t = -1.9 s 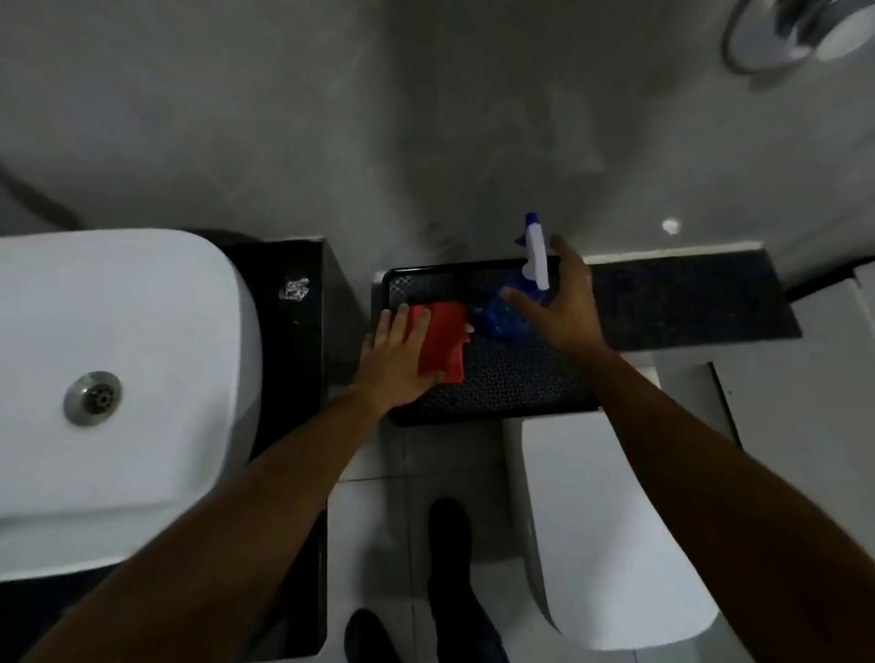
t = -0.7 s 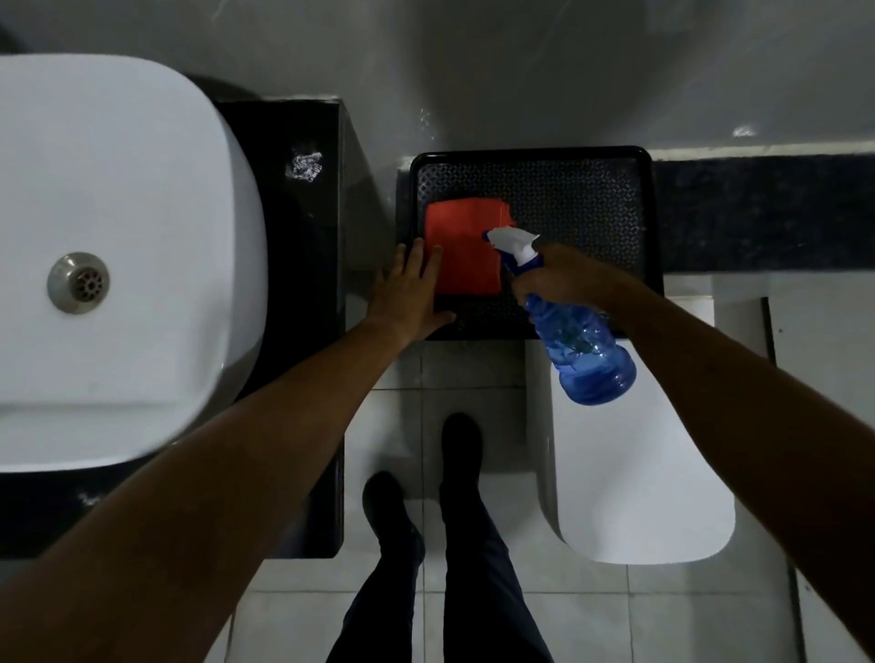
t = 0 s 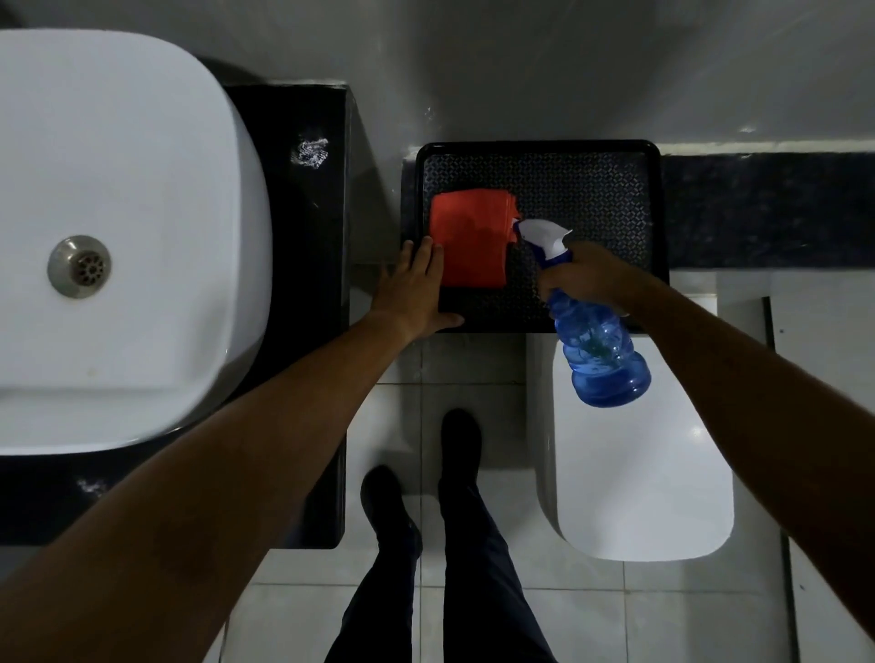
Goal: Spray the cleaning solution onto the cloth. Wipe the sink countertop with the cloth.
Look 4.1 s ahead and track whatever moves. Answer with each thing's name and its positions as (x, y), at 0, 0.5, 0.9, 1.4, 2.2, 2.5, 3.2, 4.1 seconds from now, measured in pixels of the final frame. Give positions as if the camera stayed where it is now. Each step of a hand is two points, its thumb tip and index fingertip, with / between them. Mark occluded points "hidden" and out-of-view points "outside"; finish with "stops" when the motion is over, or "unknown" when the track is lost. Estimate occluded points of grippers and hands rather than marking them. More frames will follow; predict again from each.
red cleaning cloth: (472, 238) (472, 238) (472, 238) (472, 238) (472, 238) (464, 239) (319, 126) (325, 125)
blue spray bottle: (585, 323) (572, 313) (606, 273) (589, 181) (608, 172) stops
left hand: (462, 320)/(436, 242) (462, 317)/(437, 242) (462, 308)/(436, 242) (460, 301)/(438, 240) (467, 311)/(441, 243) (462, 303)/(437, 241) (285, 204)/(204, 106) (276, 171)/(204, 107)
right hand: (542, 294)/(543, 286) (522, 287)/(523, 277) (565, 238)/(565, 212) (592, 151)/(606, 132) (477, 230)/(493, 179) (468, 225)/(469, 196) (314, 178)/(280, 141) (305, 186)/(264, 137)

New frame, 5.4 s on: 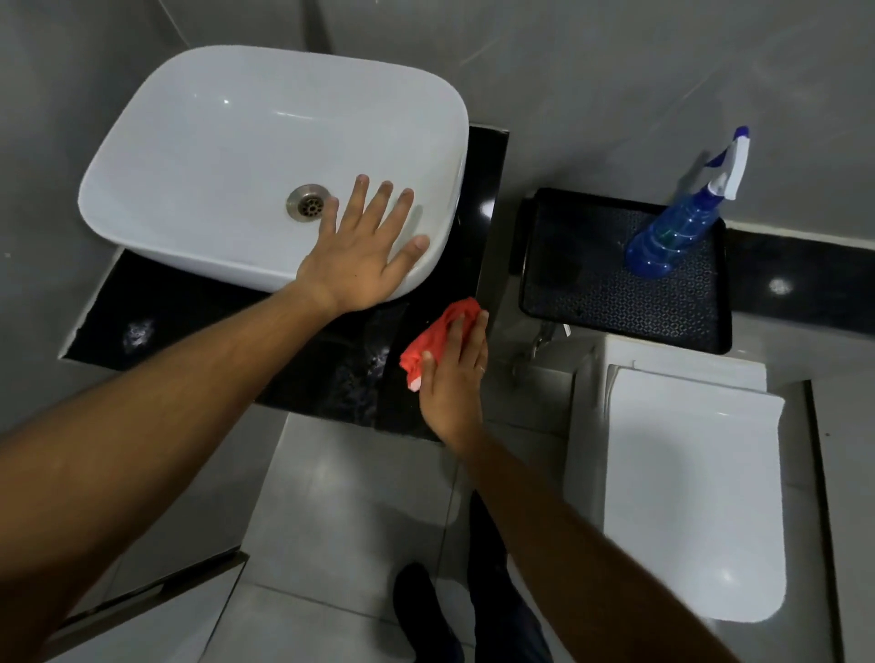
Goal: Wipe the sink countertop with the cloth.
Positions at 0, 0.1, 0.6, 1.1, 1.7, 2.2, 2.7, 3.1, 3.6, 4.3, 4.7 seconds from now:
red cleaning cloth: (439, 340) (453, 291) (485, 147) (457, 282) (397, 400) (383, 379) (362, 355) (291, 336) (132, 308) (103, 273) (108, 302)
left hand: (420, 238)/(404, 193) (424, 237)/(410, 192) (420, 237)/(406, 189) (419, 236)/(408, 189) (345, 306)/(352, 290) (428, 372)/(397, 332) (430, 361)/(419, 319) (344, 357)/(355, 321) (184, 316)/(196, 283) (150, 277)/(151, 243) (159, 308)/(152, 270)
right hand: (426, 350)/(458, 316) (440, 299)/(472, 267) (475, 167)/(495, 136) (428, 302)/(440, 262) (352, 391)/(371, 351) (406, 219)/(404, 202) (333, 228)/(342, 206) (260, 231)/(269, 200) (175, 241)/(178, 202) (166, 232)/(180, 195) (181, 230)/(190, 194)

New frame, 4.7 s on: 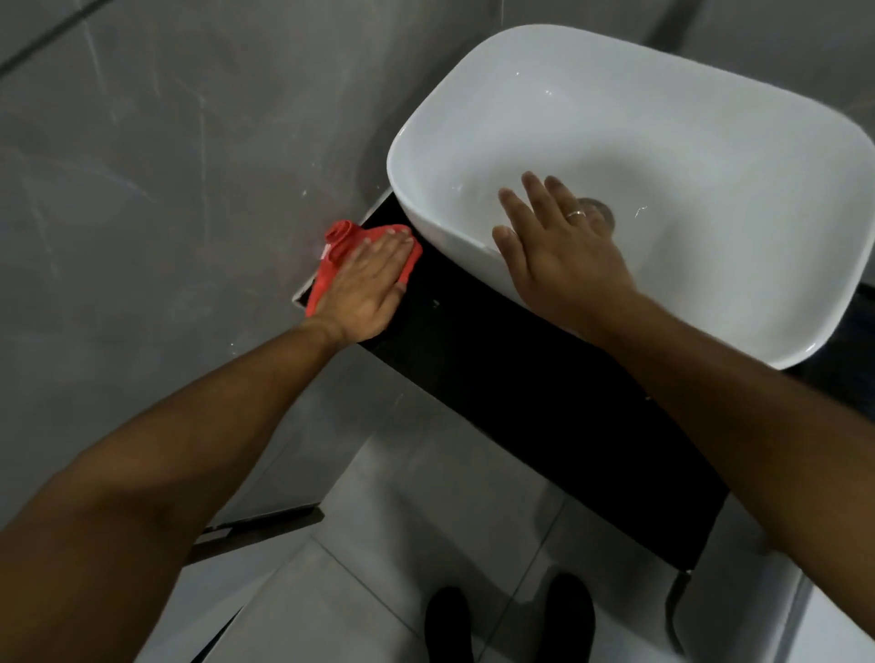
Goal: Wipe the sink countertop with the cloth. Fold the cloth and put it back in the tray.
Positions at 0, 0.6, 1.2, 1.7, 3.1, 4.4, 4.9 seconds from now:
red cleaning cloth: (360, 265) (388, 303) (345, 289) (493, 391) (670, 507) outside outside
left hand: (400, 286)/(403, 244) (427, 336)/(444, 298) (371, 307)/(381, 275) (532, 417)/(539, 379) (754, 329)/(743, 270) outside outside/(873, 329)
right hand: (502, 227)/(510, 186) (504, 232)/(512, 194) (500, 229)/(510, 191) (637, 262)/(631, 233) (645, 505)/(673, 466) outside outside

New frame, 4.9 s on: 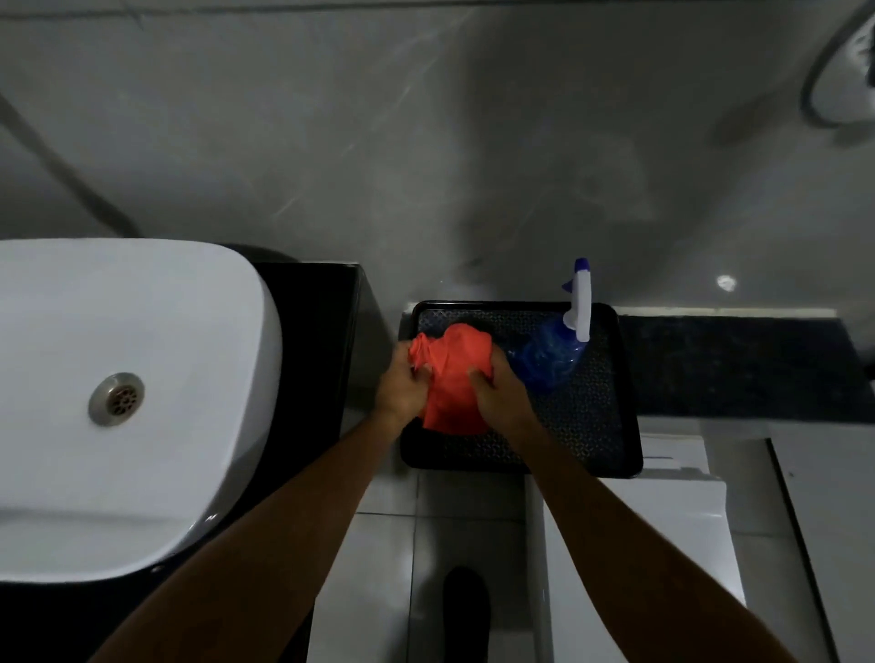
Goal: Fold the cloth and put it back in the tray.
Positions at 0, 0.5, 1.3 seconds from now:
red cleaning cloth: (454, 377) (449, 375) (455, 339)
left hand: (427, 366)/(421, 351) (439, 349)/(440, 347) (428, 316)/(431, 305)
right hand: (473, 372)/(484, 344) (474, 335)/(474, 350) (472, 329)/(481, 333)

